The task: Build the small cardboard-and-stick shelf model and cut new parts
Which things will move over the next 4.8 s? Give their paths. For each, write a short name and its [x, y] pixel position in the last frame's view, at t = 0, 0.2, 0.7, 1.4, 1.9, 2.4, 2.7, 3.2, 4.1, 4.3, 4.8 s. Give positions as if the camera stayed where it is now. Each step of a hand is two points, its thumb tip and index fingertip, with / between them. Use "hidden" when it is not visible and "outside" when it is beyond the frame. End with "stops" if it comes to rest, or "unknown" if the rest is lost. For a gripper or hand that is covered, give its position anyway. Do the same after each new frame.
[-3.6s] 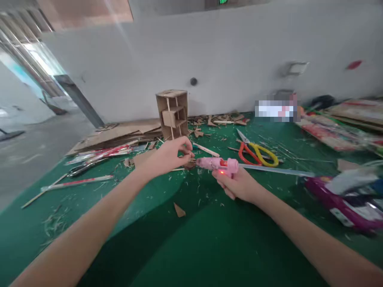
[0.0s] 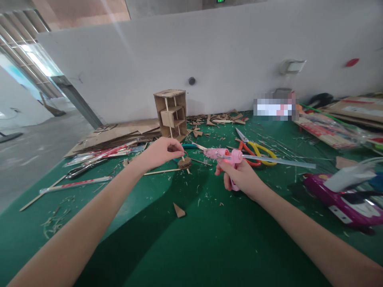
pink hot glue gun: [226, 155] [231, 153] [242, 147] [243, 146] [232, 149] [240, 147] [235, 150] [229, 157] [227, 161] stops
cardboard wheel on a stick axle: [185, 163] [192, 157] [209, 157] [214, 163] [215, 171] [205, 167] [199, 161] stops
left hand: [185, 154]/[183, 155] [188, 149]/[186, 149] [201, 153]/[198, 155] [203, 158]/[204, 157] [211, 165]/[214, 165] [205, 160]/[204, 163] [197, 152]/[198, 156] [196, 151]/[194, 158] [198, 151]/[200, 158] stops
right hand: [216, 160]/[218, 174] [220, 155]/[221, 169] [223, 155]/[229, 157] [224, 156]/[230, 156] [217, 160]/[220, 163] [226, 149]/[227, 157] [223, 153]/[226, 166] [217, 163]/[227, 179] [217, 168]/[233, 183] stops

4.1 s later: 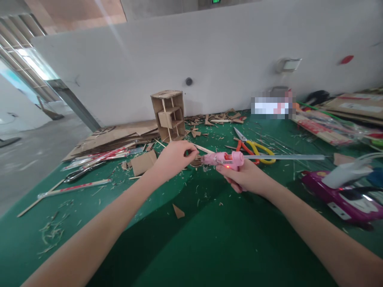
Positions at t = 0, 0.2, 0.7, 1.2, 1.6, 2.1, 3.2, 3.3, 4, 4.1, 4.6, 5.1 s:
pink hot glue gun: [225, 160] [225, 161] [225, 159] [226, 160] [225, 160] [224, 161] [224, 161] [224, 161] [224, 161] [224, 161] [223, 161] [232, 151]
cardboard wheel on a stick axle: [196, 161] [196, 161] [196, 162] [196, 162] [195, 162] [196, 161] [195, 161] [195, 161] [196, 161] [196, 161] [195, 161] [190, 153]
left hand: [196, 152]/[198, 158] [195, 151]/[198, 157] [197, 152]/[200, 158] [196, 151]/[201, 153] [195, 152]/[200, 153] [198, 153]/[201, 154] [196, 152]/[198, 155] [195, 153]/[199, 154] [196, 153]/[199, 155] [197, 153]/[199, 152] [195, 152]/[199, 155] [189, 147]/[191, 148]
right hand: [215, 168]/[231, 182] [215, 167]/[231, 181] [215, 167]/[231, 182] [215, 168]/[231, 182] [215, 168]/[231, 182] [215, 169]/[230, 183] [214, 169]/[229, 184] [213, 169]/[228, 184] [213, 169]/[228, 184] [214, 169]/[228, 183] [214, 168]/[225, 182] [220, 155]/[223, 166]

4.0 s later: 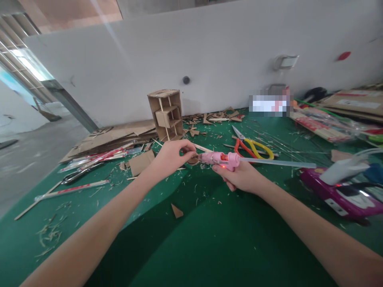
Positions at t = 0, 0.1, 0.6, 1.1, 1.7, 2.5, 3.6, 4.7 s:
pink hot glue gun: [222, 159] [222, 159] [221, 159] [229, 150] [229, 149] [226, 139] stops
cardboard wheel on a stick axle: [193, 160] [193, 160] [193, 160] [187, 152] [185, 151] [202, 129] [207, 136] [195, 129]
left hand: [194, 153]/[196, 154] [195, 152]/[196, 151] [193, 151]/[197, 154] [186, 146]/[189, 147] [184, 144]/[183, 147] [205, 124]/[204, 126] [207, 137]/[207, 143] [193, 120]/[191, 126]
right hand: [211, 168]/[226, 182] [211, 168]/[226, 182] [211, 166]/[223, 180] [218, 154]/[221, 165] [224, 153]/[222, 155] [226, 143]/[234, 143] [224, 149]/[235, 148] [215, 152]/[219, 151]

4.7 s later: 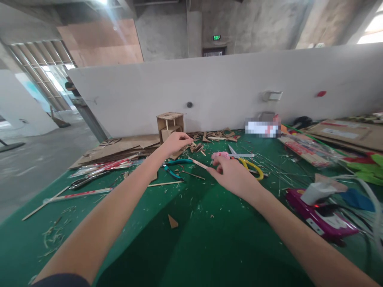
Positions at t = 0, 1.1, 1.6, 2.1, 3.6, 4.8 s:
cardboard-and-stick shelf model: [171, 128] [171, 128] [171, 128] [171, 128] [170, 136] [169, 135]
left hand: [193, 139]/[191, 144] [185, 138]/[185, 145] unknown
right hand: [210, 169]/[214, 168] [194, 173]/[194, 175] [179, 222]/[171, 215] [179, 218]/[172, 213] [177, 204]/[172, 194] [180, 171]/[175, 171]

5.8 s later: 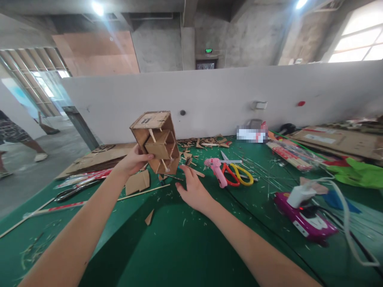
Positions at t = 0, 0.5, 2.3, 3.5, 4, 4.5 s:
cardboard-and-stick shelf model: [157, 143] [156, 135] [175, 143] [153, 137] [146, 128] [121, 122]
left hand: [155, 156]/[156, 141] [158, 151]/[156, 135] [159, 161]/[163, 156] [141, 133]/[150, 132] [133, 130]/[136, 123] [102, 125]/[124, 118]
right hand: [179, 184]/[178, 168] [177, 180]/[180, 166] [180, 172]/[186, 169] [174, 180]/[177, 174] [173, 171]/[174, 163] [171, 155]/[166, 157]

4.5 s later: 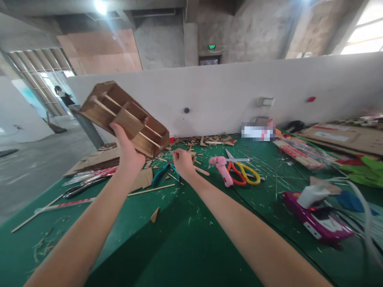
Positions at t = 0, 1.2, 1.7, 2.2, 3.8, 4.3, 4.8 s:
cardboard-and-stick shelf model: [126, 120] hidden [121, 130] [127, 130] [158, 143] [170, 151] [163, 180]
long wooden stick: [151, 190] [151, 190] [151, 190] [143, 189] hidden [146, 184] [146, 184]
right hand: [175, 153]/[171, 155] [190, 227]/[199, 234] [169, 199]/[170, 177] [167, 173]/[170, 168] [178, 175]/[191, 157] [199, 163]/[196, 159] [197, 161]/[191, 152]

